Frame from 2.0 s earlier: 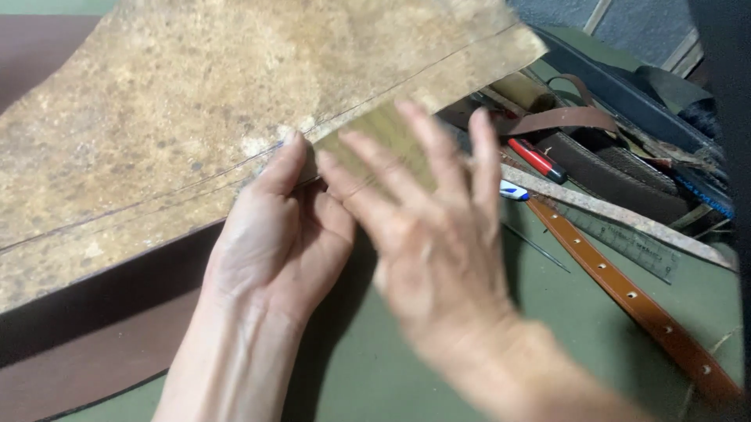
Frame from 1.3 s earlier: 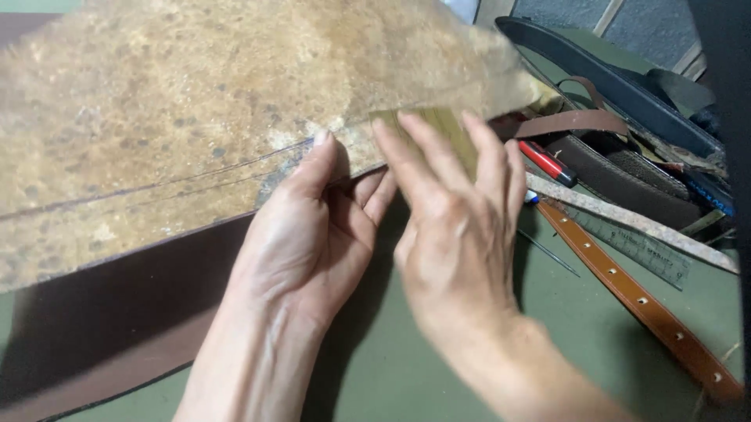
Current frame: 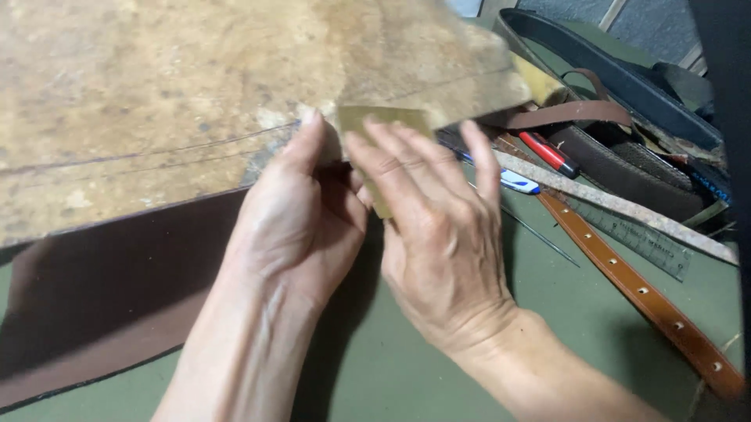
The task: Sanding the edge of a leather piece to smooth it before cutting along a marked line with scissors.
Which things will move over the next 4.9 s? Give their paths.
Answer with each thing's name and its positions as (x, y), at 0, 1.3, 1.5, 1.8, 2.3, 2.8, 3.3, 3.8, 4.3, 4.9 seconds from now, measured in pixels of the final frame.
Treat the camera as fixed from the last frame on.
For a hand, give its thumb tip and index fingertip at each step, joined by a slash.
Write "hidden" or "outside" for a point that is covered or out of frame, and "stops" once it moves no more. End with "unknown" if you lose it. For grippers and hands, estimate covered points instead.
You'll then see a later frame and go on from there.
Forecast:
mottled tan leather piece: (229, 94) (243, 101) (236, 94) (231, 90) (242, 90) (245, 103) (254, 105) (284, 121) (283, 81) (282, 87)
olive sandpaper sheet: (385, 143) (390, 139) (390, 142) (437, 135) (382, 148) (385, 150) (416, 138) (423, 155) (396, 142) (382, 149)
left hand: (318, 109)/(340, 118) (308, 98)/(335, 118) (309, 98)/(347, 105) (290, 88)/(319, 112) (304, 94)/(338, 103) (302, 99)/(336, 115) (332, 115)/(344, 114) (282, 163)/(304, 158) (307, 111)/(328, 116) (300, 107)/(329, 106)
right hand: (379, 184)/(354, 132) (414, 196)/(365, 109) (412, 225)/(365, 114) (442, 203)/(410, 99) (417, 206)/(360, 118) (409, 203)/(361, 114) (423, 186)/(394, 97) (437, 218)/(404, 126) (426, 211)/(368, 115) (412, 211)/(353, 126)

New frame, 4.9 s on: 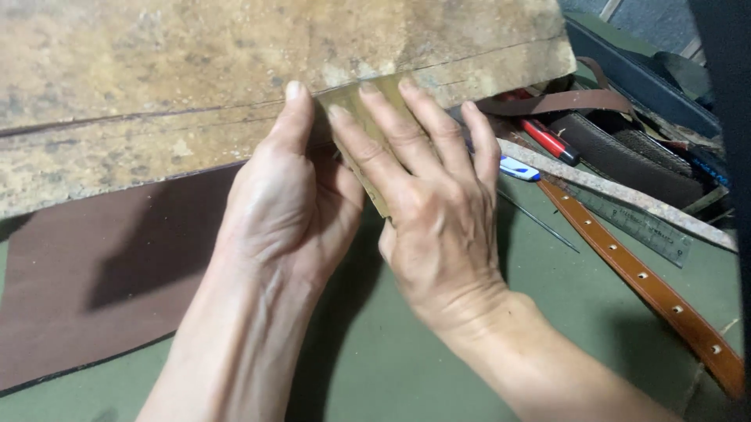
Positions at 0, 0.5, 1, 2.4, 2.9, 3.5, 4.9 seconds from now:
mottled tan leather piece: (276, 64) (275, 64) (273, 61) (270, 55) (272, 59) (268, 64) (301, 62)
olive sandpaper sheet: (378, 129) (414, 122) (455, 121) (433, 119) (435, 118) (407, 121) (372, 128)
left hand: (294, 86)/(324, 85) (291, 85)/(323, 86) (279, 79)/(313, 86) (274, 76)/(309, 89) (272, 72)/(305, 81) (272, 79)/(309, 77) (267, 74)/(301, 87)
right hand: (408, 194)/(349, 105) (428, 185)/(379, 86) (453, 175)/(420, 78) (429, 176)/(383, 87) (430, 175)/(383, 84) (422, 183)/(369, 89) (390, 181)/(337, 104)

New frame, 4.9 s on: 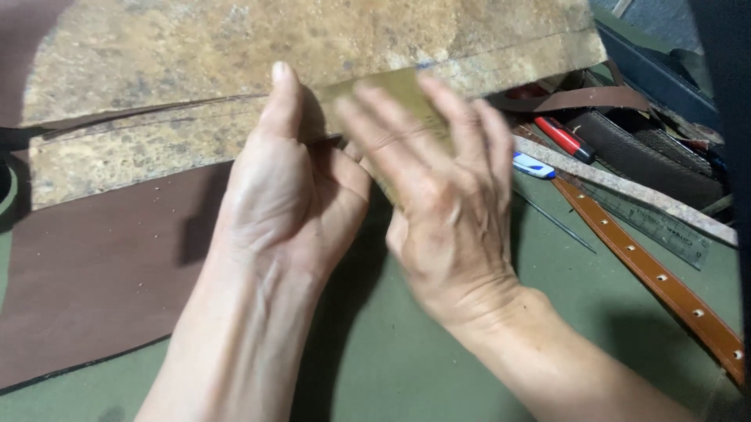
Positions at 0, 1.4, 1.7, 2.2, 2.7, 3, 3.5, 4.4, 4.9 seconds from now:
olive sandpaper sheet: (390, 120) (455, 102) (421, 108) (465, 106) (400, 114) (458, 107) (389, 121) (436, 117) (373, 124)
left hand: (281, 62)/(317, 76) (263, 42)/(327, 23) (265, 45)/(327, 31) (240, 40)/(289, 24) (262, 41)/(331, 20) (251, 30)/(315, 0) (259, 48)/(319, 43) (271, 61)/(290, 79) (273, 73)/(287, 90)
right hand: (406, 176)/(355, 94) (445, 170)/(412, 58) (434, 169)/(384, 74) (452, 159)/(417, 66) (403, 150)/(361, 86) (441, 176)/(403, 71) (409, 162)/(354, 94) (426, 174)/(380, 84) (402, 174)/(336, 104)

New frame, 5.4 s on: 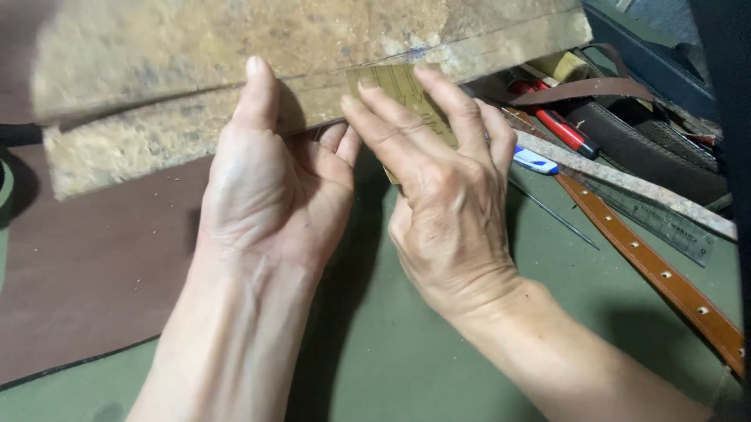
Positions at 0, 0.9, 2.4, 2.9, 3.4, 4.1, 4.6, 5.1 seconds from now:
mottled tan leather piece: (305, 41) (200, 9) (322, 60) (318, 60) (334, 74) (298, 63) (294, 52) (274, 9)
olive sandpaper sheet: (405, 115) (413, 159) stops
large scissors with black and blue handles: (710, 143) (710, 143) (710, 143) hidden hidden (587, 245) (527, 229) (526, 315)
left hand: (257, 59)/(287, 70) (238, 16)/(244, 58) (292, 106)/(296, 77) (289, 123)/(308, 91) (316, 125)/(306, 124) (303, 130)/(312, 109) (340, 131)/(336, 114) (324, 86)/(324, 69)
right hand: (415, 162)/(352, 95) (424, 51)/(397, 64) outside unknown

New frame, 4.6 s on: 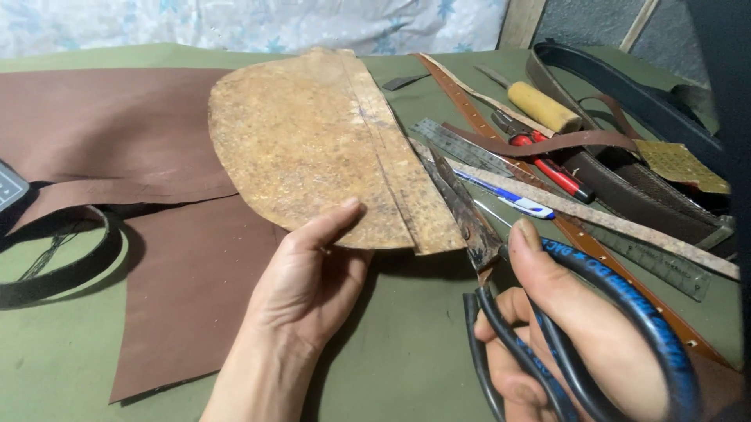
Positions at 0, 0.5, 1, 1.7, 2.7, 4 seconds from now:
mottled tan leather piece: (323, 150) (309, 123) outside outside (338, 131) (335, 139)
large scissors with black and blue handles: (505, 281) (535, 351) (464, 298) (480, 256) (441, 240) (429, 244)
left hand: (357, 205)/(355, 189) (344, 175)/(345, 156) (331, 32)/(315, 30) (362, 50)/(364, 35) (387, 195)/(384, 195) (375, 198)/(368, 217)
right hand: (453, 262)/(506, 294) (531, 376)/(552, 379) (509, 275)/(459, 310) (480, 219)/(422, 305) (418, 190)/(415, 306) (405, 188)/(388, 298)

